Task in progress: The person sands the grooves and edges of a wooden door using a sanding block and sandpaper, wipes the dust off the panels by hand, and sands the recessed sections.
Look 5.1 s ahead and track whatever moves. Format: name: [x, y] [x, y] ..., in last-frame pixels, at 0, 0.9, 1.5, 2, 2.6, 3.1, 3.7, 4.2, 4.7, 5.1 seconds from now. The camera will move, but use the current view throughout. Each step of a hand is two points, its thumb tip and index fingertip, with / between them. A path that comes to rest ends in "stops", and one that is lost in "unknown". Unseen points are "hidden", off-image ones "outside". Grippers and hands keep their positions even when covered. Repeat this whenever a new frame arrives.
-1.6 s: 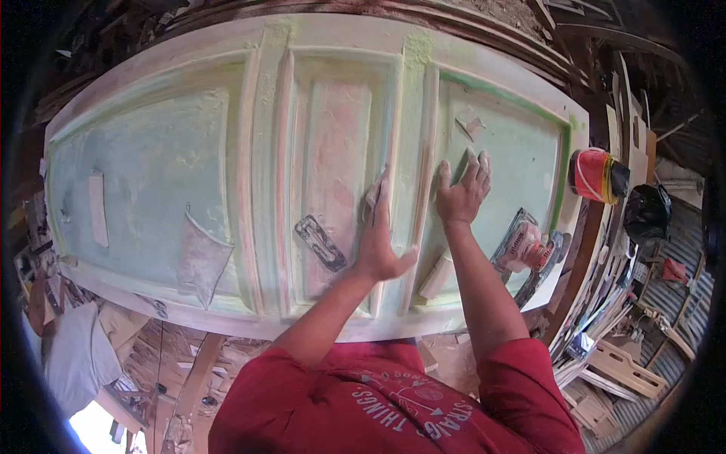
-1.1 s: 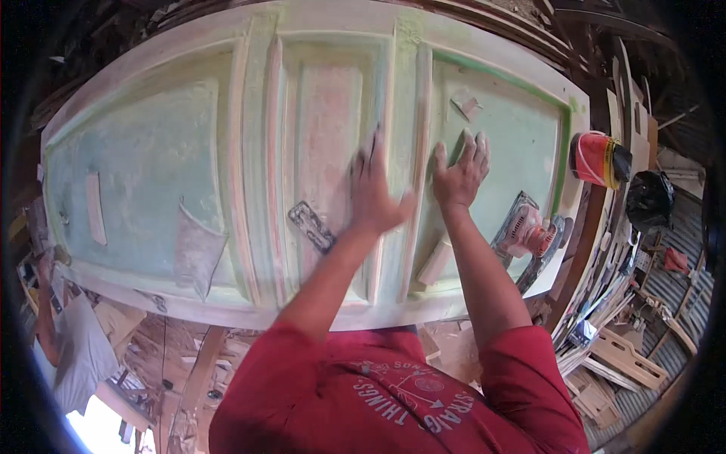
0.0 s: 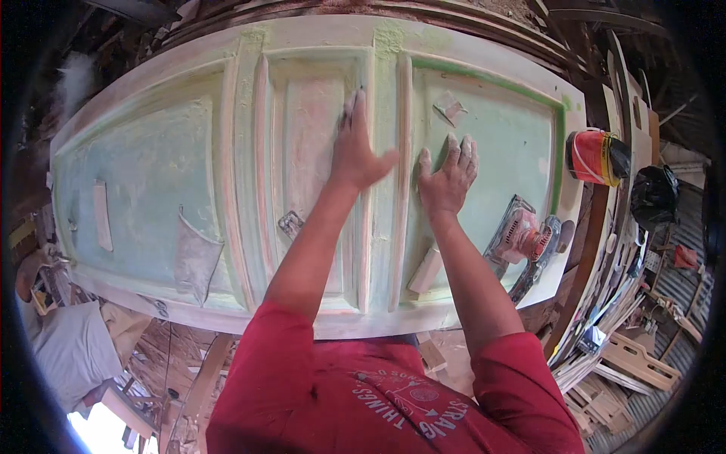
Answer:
folded grey-brown sandpaper: [348, 110] [348, 99] [347, 106] [346, 125] [349, 92] [345, 136] [347, 168] [346, 161] [346, 149] [347, 195]
left hand: [391, 143]/[356, 87] [396, 134]/[358, 77] [394, 143]/[355, 87] [393, 161]/[357, 102] [398, 131]/[357, 76] [389, 173]/[354, 113] [397, 201]/[357, 145] [394, 197]/[356, 138] [395, 182]/[356, 126] [393, 229]/[355, 170]

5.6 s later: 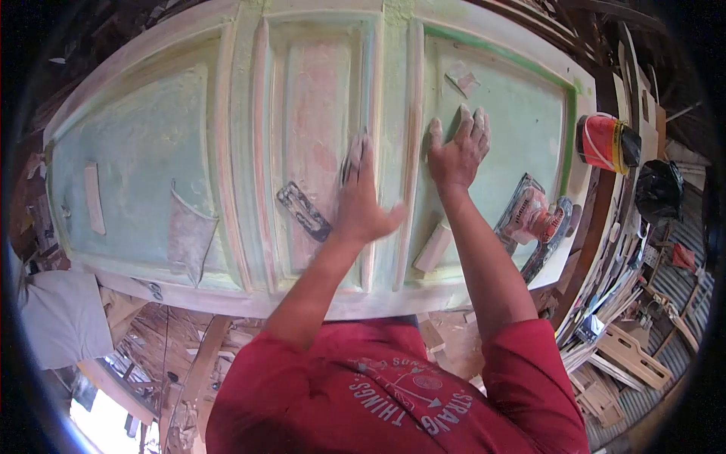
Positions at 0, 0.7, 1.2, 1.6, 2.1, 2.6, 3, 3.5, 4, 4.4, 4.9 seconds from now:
folded grey-brown sandpaper: [352, 157] [356, 46] [356, 44] [355, 46] [354, 76] [356, 49] [356, 46] [356, 44] [354, 91] [354, 91] [353, 123]
left hand: [399, 203]/[362, 138] [418, 80]/[370, 29] [413, 77]/[366, 28] [411, 84]/[366, 32] [406, 112]/[362, 54] [406, 91]/[366, 33] [407, 91]/[367, 30] [407, 90]/[366, 32] [399, 131]/[370, 68] [404, 135]/[365, 72] [397, 161]/[366, 97]

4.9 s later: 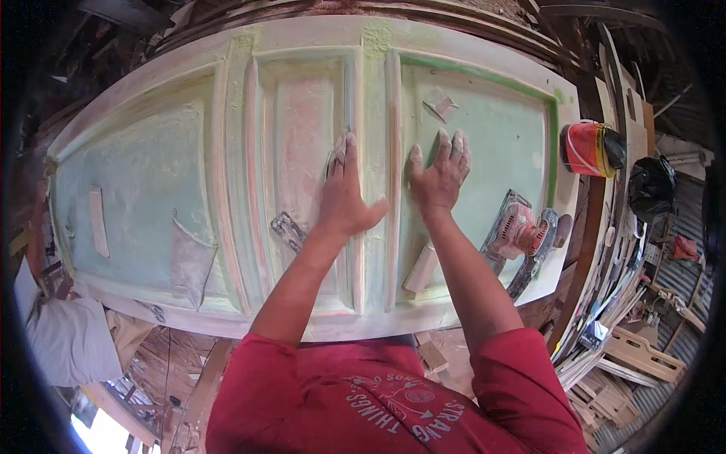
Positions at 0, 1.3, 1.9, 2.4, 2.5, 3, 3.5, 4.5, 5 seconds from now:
folded grey-brown sandpaper: [337, 155] [337, 114] [338, 147] [338, 156] [337, 221] [336, 195] [337, 146] [343, 295] [328, 317]
left hand: [381, 189]/[348, 130] [384, 147]/[346, 93] [388, 185]/[345, 128] [385, 188]/[345, 134] [379, 259]/[348, 202] [376, 232]/[345, 176] [383, 180]/[346, 126] [355, 318]/[347, 287] [329, 323]/[316, 292]

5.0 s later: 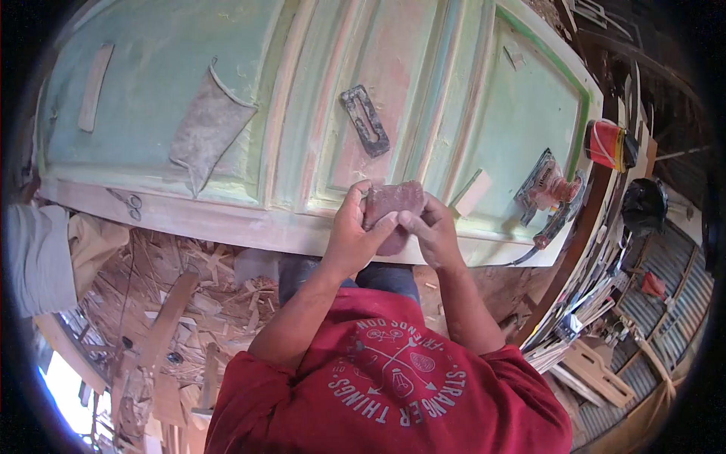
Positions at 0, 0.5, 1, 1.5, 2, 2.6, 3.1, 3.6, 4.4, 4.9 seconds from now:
folded grey-brown sandpaper: [394, 211] [449, 238] [462, 192] [441, 117] [434, 103] [418, 149] [435, 107] [408, 178] [409, 169] [428, 104]
left hand: [396, 218]/[380, 181] [445, 188]/[439, 129] [384, 231]/[393, 200] [285, 170]/[260, 145] [276, 168]/[254, 151] stops
right hand: [399, 215]/[398, 200] [453, 226]/[458, 223] [447, 188]/[472, 171] [452, 134]/[430, 124] [434, 125]/[428, 122] [423, 165]/[419, 161] [430, 142]/[422, 138] [403, 218]/[408, 215] [411, 202]/[406, 195] [427, 139]/[428, 131]

